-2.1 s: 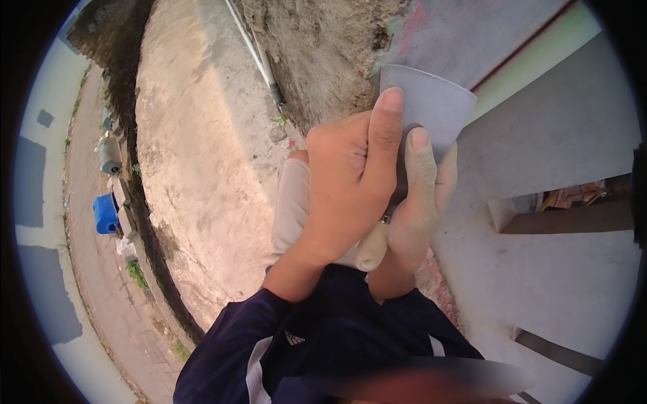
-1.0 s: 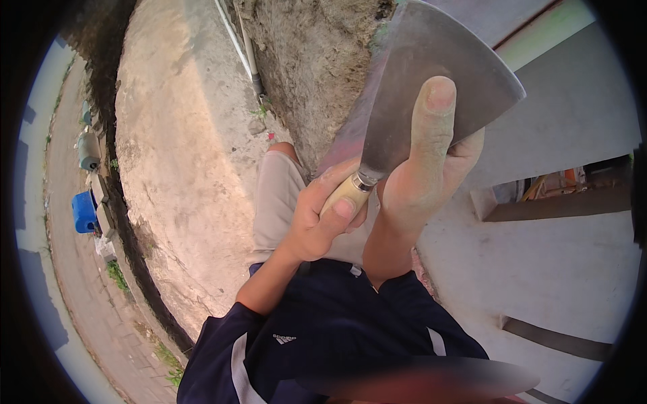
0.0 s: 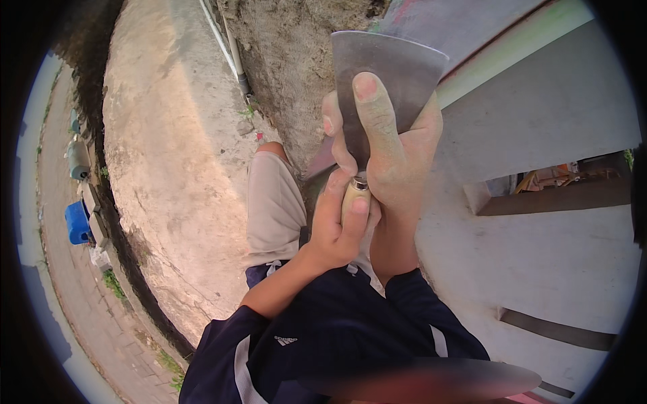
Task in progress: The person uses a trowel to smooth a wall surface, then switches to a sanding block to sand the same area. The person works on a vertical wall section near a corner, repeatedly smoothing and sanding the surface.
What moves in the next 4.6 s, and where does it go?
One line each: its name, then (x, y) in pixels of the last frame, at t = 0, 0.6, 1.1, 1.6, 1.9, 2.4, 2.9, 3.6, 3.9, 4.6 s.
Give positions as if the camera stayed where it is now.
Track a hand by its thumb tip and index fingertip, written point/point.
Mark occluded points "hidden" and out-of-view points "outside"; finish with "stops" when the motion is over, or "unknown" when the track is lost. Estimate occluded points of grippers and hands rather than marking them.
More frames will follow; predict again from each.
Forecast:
metal putty knife with wooden handle: (364, 126) (384, 126) (380, 125) (373, 131) (377, 128) (378, 132) (380, 125) (373, 130) (335, 120) (378, 139)
left hand: (357, 198)/(352, 158) (366, 202)/(358, 165) (357, 208)/(355, 172) (358, 205)/(353, 164) (358, 203)/(354, 162) (363, 210)/(353, 169) (362, 215)/(351, 172) (362, 201)/(363, 166) (334, 204)/(327, 162) (371, 214)/(358, 167)
right hand: (359, 66)/(352, 78) (407, 67)/(381, 85) (402, 65)/(384, 76) (409, 63)/(383, 79) (403, 69)/(380, 95) (399, 70)/(379, 110) (398, 68)/(374, 113) (395, 70)/(379, 85) (360, 52)/(323, 80) (397, 77)/(375, 100)

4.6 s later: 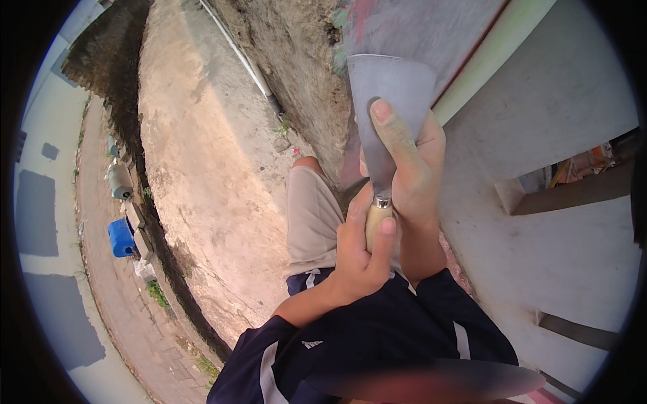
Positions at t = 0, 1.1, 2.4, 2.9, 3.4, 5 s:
metal putty knife with wooden handle: (381, 149) (363, 143) (388, 123) (392, 134) (400, 125) (366, 145)
left hand: (385, 221)/(372, 177) (347, 210)/(365, 169) (401, 213)/(380, 160) (409, 214)/(388, 161) (413, 212)/(396, 162) (359, 233)/(360, 183)
right hand: (380, 90)/(369, 114) (354, 105)/(355, 110) (392, 59)/(368, 80) (391, 63)/(373, 86) (389, 64)/(374, 87) (374, 75)/(363, 115)

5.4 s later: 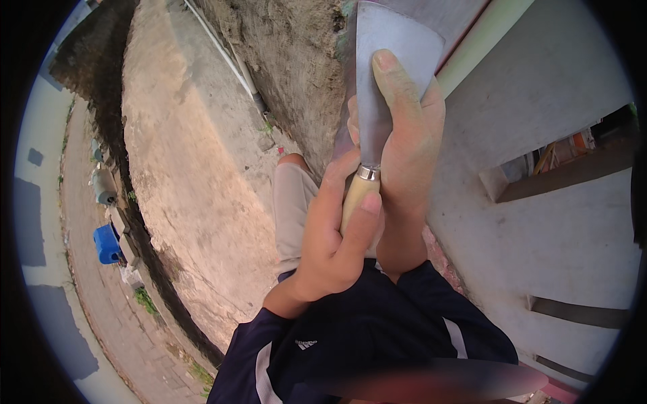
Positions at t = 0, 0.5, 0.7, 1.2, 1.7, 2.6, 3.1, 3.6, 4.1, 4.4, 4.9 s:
metal putty knife with wooden handle: (376, 113) (367, 111) (373, 108) (395, 96) (383, 95) (399, 85) (414, 82) (419, 70) (413, 82) (417, 74) (391, 125)
left hand: (370, 198)/(366, 154) (368, 199)/(360, 155) (381, 185)/(360, 141) (409, 181)/(387, 130) (398, 178)/(373, 125) (419, 168)/(399, 119) (426, 162)/(416, 116) (432, 161)/(416, 118) (431, 165)/(413, 117) (431, 167)/(418, 119) (403, 194)/(395, 154)
right hand: (387, 49)/(378, 88) (383, 45)/(372, 81) (381, 41)/(374, 80) (398, 34)/(396, 68) (385, 24)/(354, 33) (394, 12)/(365, 33) (408, 5)/(415, 60) (408, 11)/(392, 47) (416, 6)/(393, 40) outside/(413, 45) (389, 61)/(381, 80)

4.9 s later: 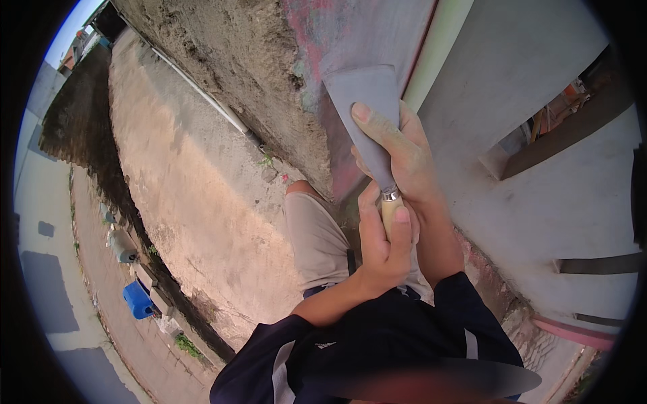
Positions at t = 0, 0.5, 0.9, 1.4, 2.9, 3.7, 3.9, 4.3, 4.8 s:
metal putty knife with wooden handle: (374, 151) (366, 155) (368, 153) (369, 152) (367, 150) (365, 140) (363, 147) (356, 143) (351, 155)
left hand: (401, 210)/(386, 174) (395, 208)/(379, 173) (396, 207)/(382, 170) (397, 206)/(384, 174) (400, 207)/(386, 171) (392, 206)/(381, 166) (385, 203)/(381, 166) (377, 208)/(375, 174) (374, 214)/(363, 181)
right hand: (356, 96)/(355, 112) (341, 105)/(342, 118) (345, 104)/(336, 112) (345, 98)/(332, 120) (342, 94)/(348, 119) (343, 89)/(324, 101) (343, 89)/(323, 98) (334, 101)/(329, 105) (338, 98)/(332, 129)

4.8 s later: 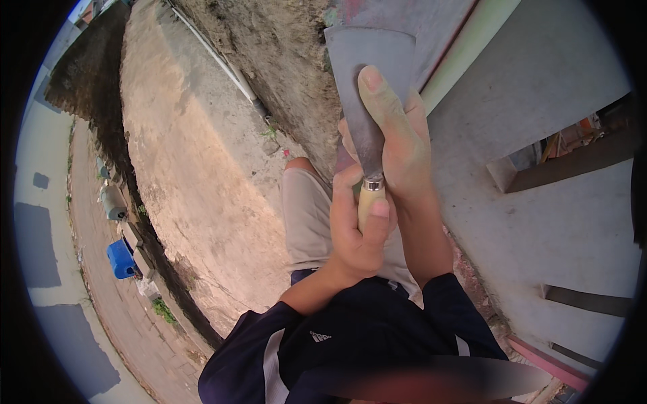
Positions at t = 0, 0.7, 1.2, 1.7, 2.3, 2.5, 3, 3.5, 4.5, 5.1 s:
metal putty knife with wooden handle: (367, 131) (393, 108) (400, 122) (407, 96) (414, 103) (440, 75) (447, 62) (434, 80) (417, 29) outside
left hand: (381, 201)/(372, 163) (409, 197)/(394, 151) (425, 192)/(415, 154) (430, 174)/(417, 138) (431, 162)/(422, 131) (452, 149)/(437, 117) (460, 139)/(453, 112) (453, 138)/(446, 115) (433, 146)/(417, 102) (459, 133)/(441, 81)
right hand: (366, 64)/(352, 99) (385, 44)/(351, 76) (386, 53)/(371, 89) (393, 30)/(393, 68) (409, 26)/(419, 79) (435, 13)/(439, 64) (439, 9)/(427, 48) (431, 13)/(434, 57) (382, 22)/outside outside

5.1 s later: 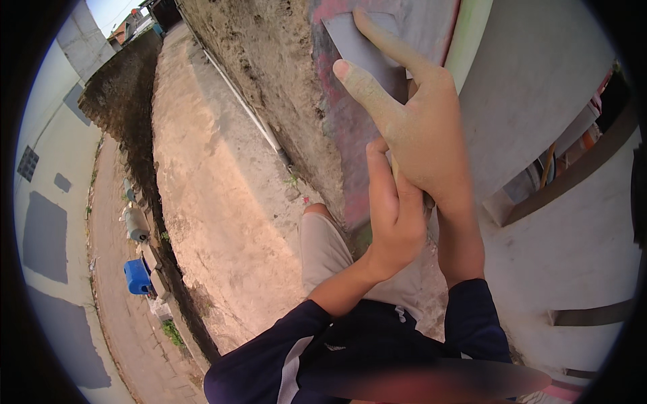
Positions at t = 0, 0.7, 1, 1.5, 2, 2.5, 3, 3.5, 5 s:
metal putty knife with wooden handle: (386, 77) (388, 86) (384, 87) (380, 78) (388, 62) (384, 87) (390, 45) (392, 75) (414, 6)
left hand: (407, 165)/(400, 132) (400, 174)/(394, 138) (395, 168)/(397, 139) (389, 175)/(389, 149) (393, 173)/(395, 149) (399, 166)/(404, 142) (413, 158)/(413, 129) (409, 149)/(407, 121) (435, 113)/(436, 86)
right hand: (348, 87)/(361, 35) (350, 90)/(364, 36) (338, 74)/(354, 26) (330, 67)/(343, 15) (339, 83)/(359, 35) (343, 74)/(360, 32) (346, 58)/(369, 4) (341, 51)/outside (363, 1)/outside

